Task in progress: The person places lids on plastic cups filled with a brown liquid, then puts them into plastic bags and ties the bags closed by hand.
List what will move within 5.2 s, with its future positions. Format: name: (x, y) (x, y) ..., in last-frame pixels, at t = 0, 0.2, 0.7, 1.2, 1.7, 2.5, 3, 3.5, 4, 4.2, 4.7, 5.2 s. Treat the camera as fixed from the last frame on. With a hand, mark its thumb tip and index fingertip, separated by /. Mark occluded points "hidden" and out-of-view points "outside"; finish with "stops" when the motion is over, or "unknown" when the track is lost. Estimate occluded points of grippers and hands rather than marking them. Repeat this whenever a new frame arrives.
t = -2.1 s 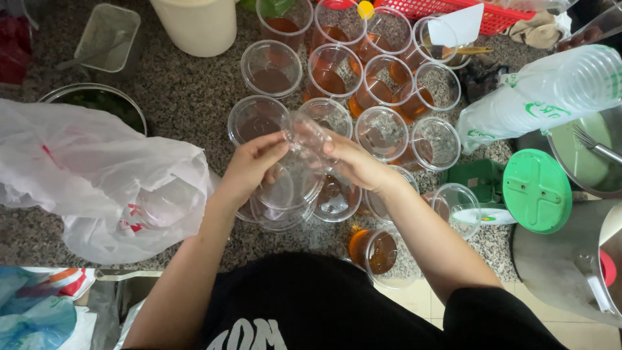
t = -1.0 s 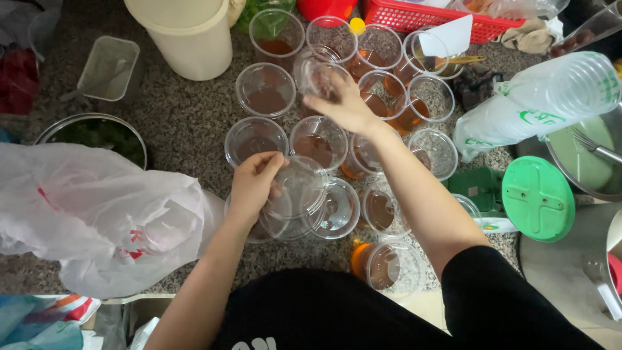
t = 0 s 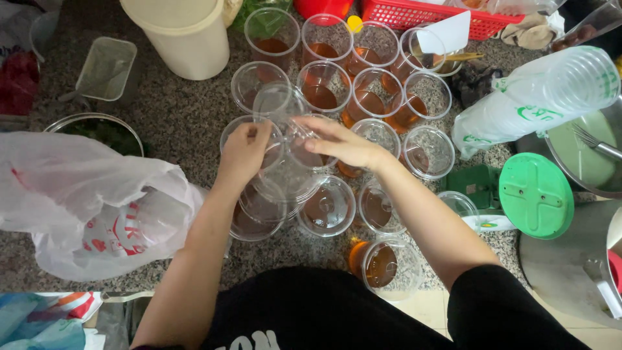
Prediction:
stack of clear plastic lids: (280, 170) (273, 181) (240, 185) (244, 187) (250, 185) (244, 199) stops
clear plastic lid: (306, 136) (318, 89) (321, 87) (318, 86) stops
clear plastic lid: hidden hidden hidden hidden hidden (363, 76) (371, 93) stops
left hand: (268, 122)/(264, 134) (246, 146)/(252, 147) (246, 160)/(263, 147) (252, 153)/(265, 151) (254, 154)/(266, 152) (258, 157)/(277, 150) stops
right hand: (306, 146)/(289, 117) (322, 118)/(316, 76) (302, 104)/(322, 64) (295, 90)/(313, 59) (299, 90)/(320, 59) (338, 98)/(370, 41) (345, 103)/(374, 62) (350, 89)/(358, 66) (350, 88)/(362, 65) stops

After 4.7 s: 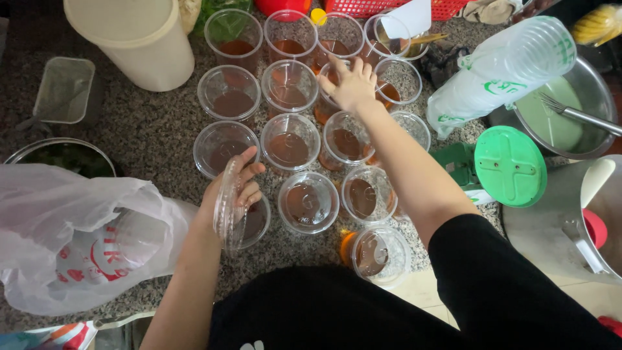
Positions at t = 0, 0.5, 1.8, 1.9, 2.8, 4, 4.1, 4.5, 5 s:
stack of clear plastic lids: (229, 204) (229, 204) (288, 138) (286, 132) (309, 124) (309, 119) stops
left hand: (233, 161)/(254, 151) (234, 160)/(254, 151) (305, 93)/(319, 73) (302, 89)/(326, 61) (345, 96)/(360, 87) (341, 112)/(341, 58) (340, 113)/(339, 62) (336, 116)/(342, 55) (335, 117)/(338, 56)
right hand: (318, 79)/(332, 53) (319, 77)/(334, 53) (380, 71)/(380, 75) (382, 86)/(377, 89) (359, 95)/(356, 92) (361, 90)/(358, 91) (360, 93)/(357, 94) (360, 86)/(349, 98) (357, 87)/(347, 89)

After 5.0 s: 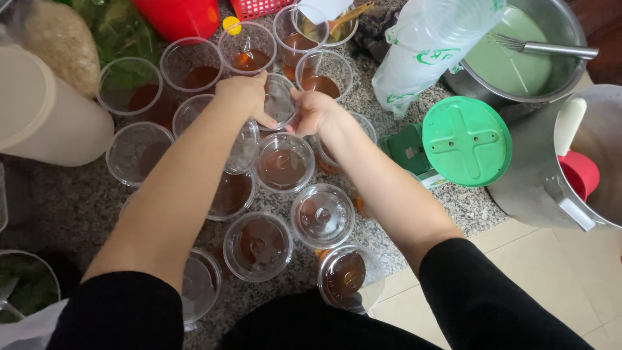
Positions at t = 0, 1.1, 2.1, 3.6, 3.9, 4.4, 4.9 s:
stack of clear plastic lids: (243, 146) (262, 151) (291, 144) (284, 140) (282, 154) (279, 150) (283, 156)
clear plastic lid: (273, 101) (262, 97) (249, 97) (258, 97) stops
clear plastic lid: hidden hidden hidden hidden hidden (286, 111) (325, 73)
left hand: (272, 134)/(257, 66) (253, 135)/(263, 132) (265, 129)/(266, 111) (257, 119)/(261, 109) (253, 111)/(260, 102) (246, 114)/(254, 108) (251, 123)/(262, 122)
right hand: (292, 90)/(282, 96) (254, 104)/(241, 85) (251, 121)/(233, 75) (260, 71)/(250, 51) (256, 186)/(230, 108) (296, 157)/(288, 90) (316, 100)/(322, 42)

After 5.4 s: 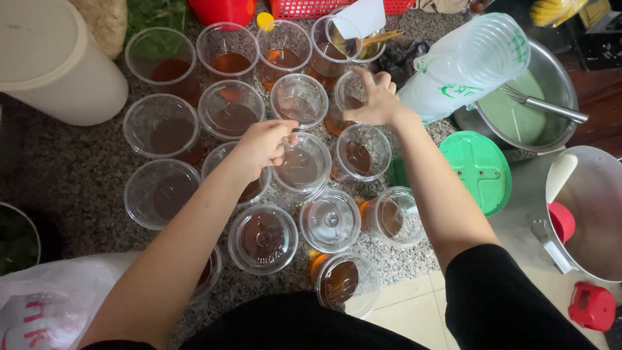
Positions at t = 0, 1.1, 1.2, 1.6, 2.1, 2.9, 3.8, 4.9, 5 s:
stack of clear plastic lids: (300, 160) (298, 196) (297, 198) (292, 209) (253, 160) (253, 163) (246, 171) (233, 156) (234, 156)
clear plastic lid: (356, 93) (330, 124) (326, 124) (314, 128) (357, 98) (356, 90) stops
left hand: (287, 129)/(297, 126) (319, 146)/(320, 143) (313, 146)/(316, 143) (304, 144)/(308, 154) (223, 116)/(235, 128) (222, 124)/(234, 137) (253, 111)/(258, 130) (212, 109)/(226, 109) (213, 110)/(226, 111)
right hand: (346, 122)/(353, 68) (323, 172)/(326, 77) (321, 170)/(322, 78) (318, 171)/(312, 90) (347, 107)/(368, 50) (333, 86)/(346, 63) (282, 167)/(251, 84) (315, 62)/(307, 10) (313, 62)/(305, 11)

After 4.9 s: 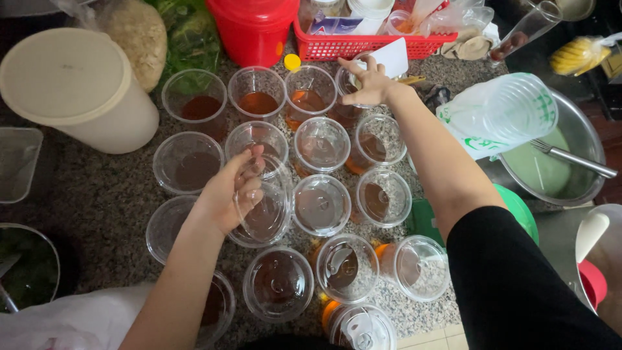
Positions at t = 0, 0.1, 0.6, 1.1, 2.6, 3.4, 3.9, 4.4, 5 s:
clear plastic lid: hidden hidden hidden hidden (295, 109) (311, 79) (307, 80) stops
left hand: (246, 153)/(259, 153) (247, 154)/(259, 155) (244, 161)/(255, 162) (244, 165)/(256, 166) (247, 129)/(237, 111) (275, 154)/(261, 124) (276, 129)/(275, 110) (298, 83)/(299, 77) (285, 80)/(292, 78)
right hand: (344, 106)/(339, 58) (342, 107)/(336, 59) (340, 105)/(337, 64) (334, 99)/(336, 64) (277, 146)/(283, 75) (297, 108)/(302, 52) (295, 80)/(294, 52) (295, 75)/(289, 50) (293, 75)/(292, 54)

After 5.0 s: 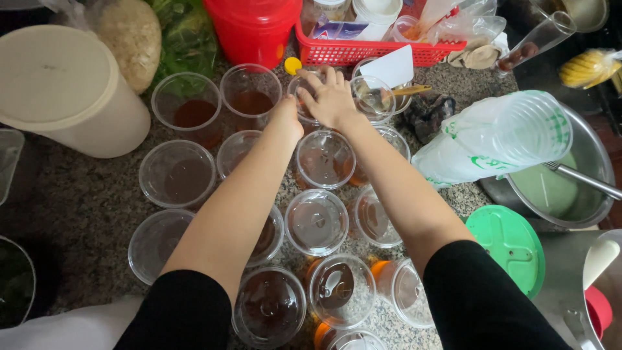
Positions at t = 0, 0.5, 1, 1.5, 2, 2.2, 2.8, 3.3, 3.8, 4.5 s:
clear plastic lid: (372, 98) (372, 98) (364, 101) (359, 97) stops
clear plastic lid: hidden hidden hidden hidden hidden hidden hidden outside (220, 323) (267, 113)
white plastic bag with red print: (68, 329) (68, 329) (68, 329) (68, 329) (68, 329) (68, 329) (81, 302) outside stops
left hand: (291, 93)/(298, 91) (288, 95)/(297, 98) (287, 96)/(293, 103) (301, 102)/(304, 100) outside/(138, 339) outside outside outside outside (159, 239)/(161, 218)
right hand: (300, 91)/(300, 70) (300, 91)/(308, 61) (340, 86)/(334, 85) (335, 79)/(332, 71) (87, 264)/(46, 274) outside outside/(105, 341) outside (269, 319)/(263, 263) (262, 142)/(276, 66)

